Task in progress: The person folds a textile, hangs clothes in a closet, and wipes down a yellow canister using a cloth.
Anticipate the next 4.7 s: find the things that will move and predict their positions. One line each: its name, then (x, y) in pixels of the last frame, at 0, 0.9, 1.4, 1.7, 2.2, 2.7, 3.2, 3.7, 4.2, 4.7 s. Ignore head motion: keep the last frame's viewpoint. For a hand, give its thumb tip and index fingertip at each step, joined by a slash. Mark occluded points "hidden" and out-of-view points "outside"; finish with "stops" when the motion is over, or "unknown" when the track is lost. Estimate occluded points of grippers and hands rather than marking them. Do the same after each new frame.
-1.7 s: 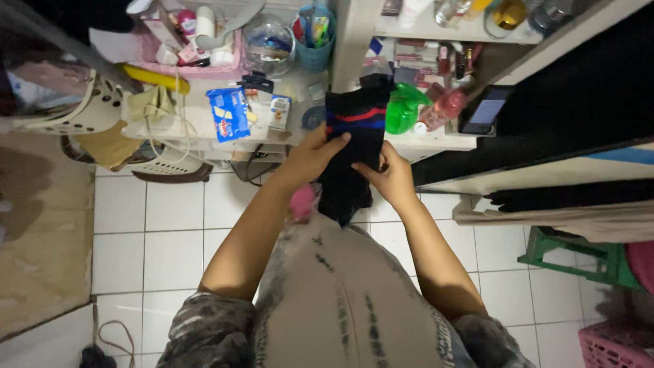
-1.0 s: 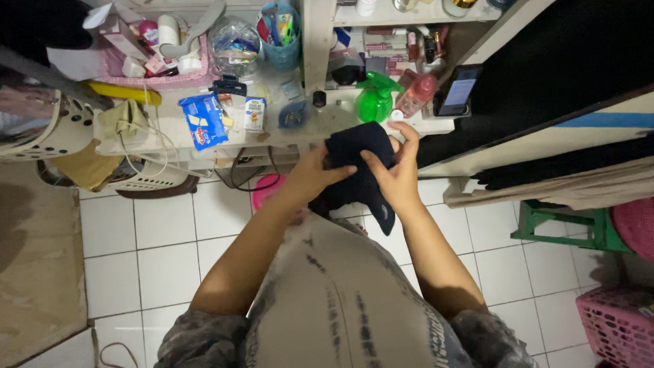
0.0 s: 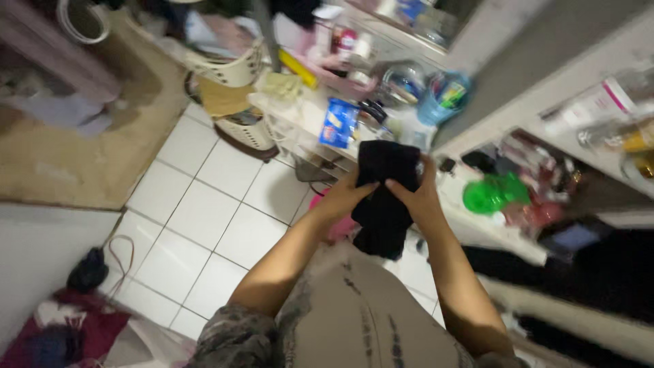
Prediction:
dark textile with red and blue stripes: (385, 194) (226, 67) (223, 49) (222, 55) stops
pale yellow cloth: (280, 86) (280, 86) (280, 86) (280, 86) (280, 86) (271, 83) (271, 61) (250, 113) (294, 127) (364, 109)
left hand: (378, 191)/(376, 177) (210, 140)/(216, 135) (227, 149)/(236, 147) (261, 154)/(266, 151) (286, 147)/(289, 144) (281, 148)/(285, 144) (272, 136)/(276, 134) (251, 135)/(240, 112) (282, 161)/(286, 135) (334, 149)/(336, 141)
right hand: (391, 182)/(412, 159) (240, 69)/(246, 53) (227, 72)/(220, 57) (273, 83)/(270, 66) (303, 100)/(294, 85) (285, 96)/(284, 88) (289, 88)/(289, 76) (277, 120)/(274, 109) (330, 116)/(324, 114) (385, 133)/(378, 123)

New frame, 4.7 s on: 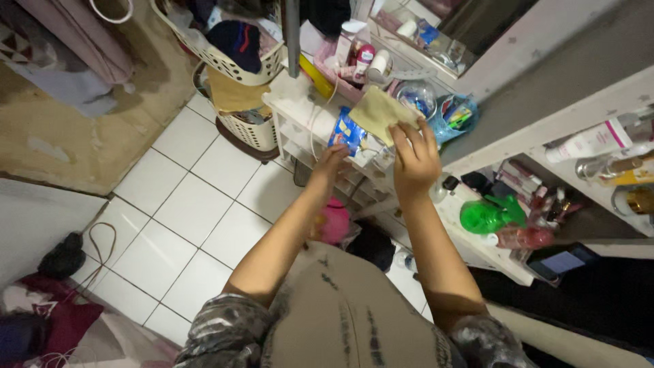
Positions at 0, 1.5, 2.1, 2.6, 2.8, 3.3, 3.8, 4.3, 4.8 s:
pale yellow cloth: (383, 114) (308, 174) (347, 186) (331, 188) (336, 193) (338, 206) (347, 193) (340, 182) (338, 191)
left hand: (342, 152)/(344, 146) (305, 181)/(303, 173) (296, 178)/(308, 178) (291, 201)/(308, 184) (290, 197)/(309, 181) (314, 194)/(324, 183) (306, 179)/(327, 175) (326, 184)/(325, 173) (322, 195)/(326, 175)
right hand: (399, 140)/(394, 129) (328, 197)/(328, 176) (373, 173)/(375, 172) (349, 170)/(372, 146) (352, 174)/(350, 169) (350, 201)/(343, 177) (365, 199)/(356, 194) (364, 191)/(353, 163) (362, 196)/(355, 171)

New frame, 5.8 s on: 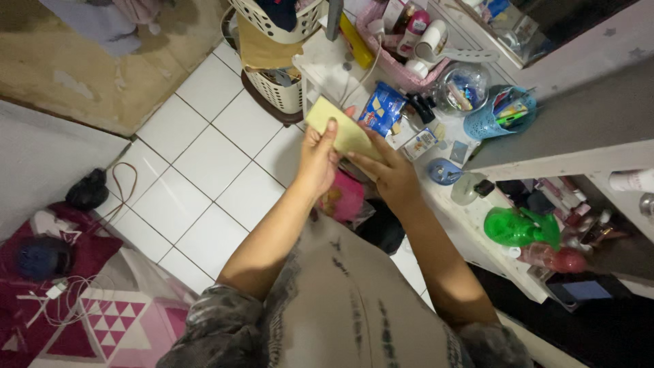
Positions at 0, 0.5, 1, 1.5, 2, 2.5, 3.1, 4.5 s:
pale yellow cloth: (342, 131) (358, 133) (377, 116) (403, 110) (409, 101) (379, 127) (460, 116) (351, 181)
yellow canister: (356, 43) (356, 43) (351, 38) (348, 48) (360, 123) (326, 189) (312, 207) (287, 188)
yellow canister lid: (365, 60) (365, 60) (359, 50) (352, 38) (370, 106) (347, 154) (414, 129) (293, 165)
left hand: (334, 126)/(336, 107) (347, 114)/(351, 104) (367, 72)/(378, 63) (341, 62)/(355, 48) (366, 129)/(352, 98) (350, 190)/(338, 161) (327, 211)/(327, 183) (314, 191)/(312, 169)
right hand: (370, 166)/(354, 154) (352, 143)/(352, 132) (369, 121)/(370, 119) (382, 117)/(390, 110) (374, 121)/(381, 105) (359, 160)/(361, 138) (426, 144)/(430, 120) (357, 188)/(345, 169)

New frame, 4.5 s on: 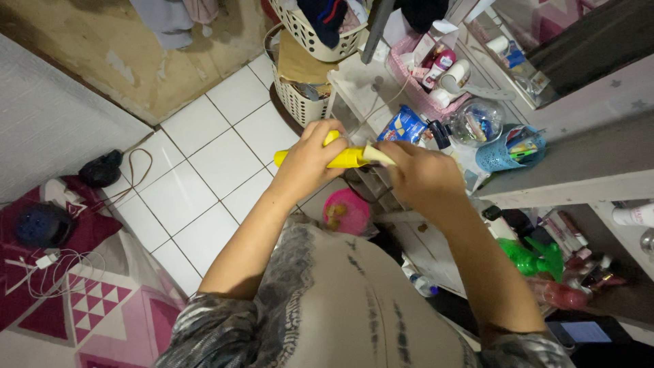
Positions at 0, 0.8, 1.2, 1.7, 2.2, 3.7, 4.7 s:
pale yellow cloth: (382, 157) (443, 172) (453, 179) (449, 185) (393, 197) (411, 190) (382, 198)
yellow canister: (322, 158) (321, 164) (331, 172) (331, 181) (336, 215) (351, 209) (334, 225)
yellow canister lid: (331, 138) (335, 145) (347, 152) (354, 162) hidden hidden hidden
left hand: (342, 170)/(346, 146) (337, 178)/(351, 153) (353, 190)/(360, 166) (353, 195)/(370, 170) (360, 220)/(373, 187) (366, 187)/(356, 150) (363, 191)/(371, 181)
right hand: (386, 165)/(378, 146) (386, 172)/(382, 164) (391, 180)/(388, 173) (389, 190)/(379, 166) (384, 201)/(387, 179) (423, 176)/(416, 171) (394, 191)/(392, 178)

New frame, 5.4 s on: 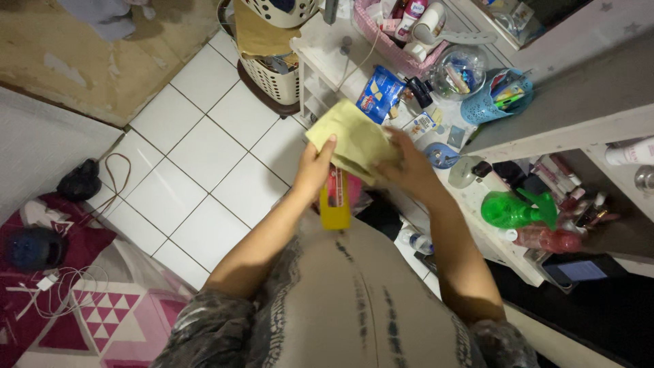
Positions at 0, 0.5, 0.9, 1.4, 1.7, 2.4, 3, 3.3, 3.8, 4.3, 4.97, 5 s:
pale yellow cloth: (353, 139) (350, 136) (358, 139) (379, 138) (369, 145) (392, 157) (380, 182) (384, 195) (374, 183) (373, 192) (366, 199) (365, 199)
yellow canister: (335, 197) (348, 203) (350, 207) (355, 220) (355, 208) (357, 215) (330, 216) (328, 225) (320, 222) (310, 232) (305, 237) (305, 237)
left hand: (339, 144)/(342, 142) (332, 153)/(345, 157) (350, 155)/(353, 147) (354, 155)/(365, 152) (353, 148)/(359, 144) (370, 160)/(376, 150) (328, 160)/(348, 160) (347, 173)/(355, 168) (344, 180)/(351, 173) (351, 194)/(357, 181) (339, 205)/(355, 184) (340, 203)/(356, 184)
right hand: (373, 166)/(379, 137) (362, 170)/(371, 139) (374, 164)/(377, 135) (357, 174)/(363, 140) (404, 140)/(411, 129) (403, 142)/(408, 145) (374, 164)/(378, 163) (370, 175)/(369, 165) (400, 174)/(389, 152) (395, 182)/(380, 161) (400, 189)/(373, 180) (401, 190)/(373, 180)

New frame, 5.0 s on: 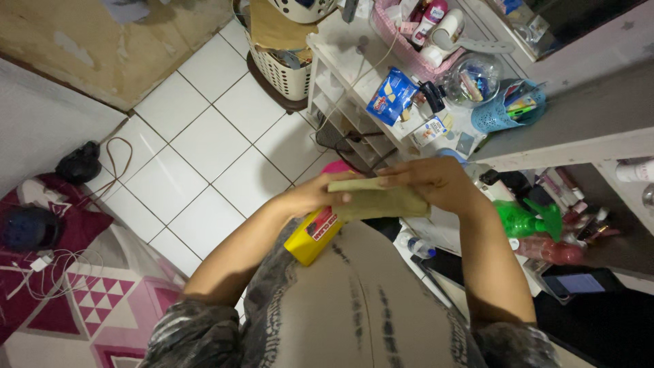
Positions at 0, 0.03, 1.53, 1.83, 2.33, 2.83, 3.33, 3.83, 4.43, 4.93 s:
pale yellow cloth: (378, 198) (378, 199) (373, 165) (370, 168) (397, 163) (385, 171) (453, 175) (440, 164) (404, 152) (398, 157)
yellow canister: (315, 233) (315, 234) (333, 214) (324, 209) (345, 168) (326, 174) (303, 160) (312, 162) (359, 171) (360, 184)
yellow canister lid: hidden hidden hidden (344, 151) (341, 150) (338, 149) (336, 148) (335, 138) hidden hidden
left hand: (351, 203)/(368, 183) (352, 201)/(368, 183) (356, 170)/(363, 170) (358, 181)/(364, 163) (354, 178)/(347, 139) (348, 186)/(358, 160) (334, 172)/(352, 160) (342, 166)/(357, 147) (371, 182)/(371, 151) (379, 194)/(378, 164)
right hand: (413, 191)/(388, 180) (414, 191)/(388, 180) (397, 181)/(388, 158) (385, 185)/(388, 164) (395, 177)/(396, 151) (393, 181)/(391, 167) (376, 185)/(369, 164) (372, 172)/(371, 158) (408, 147)/(411, 110) (407, 110)/(411, 128)

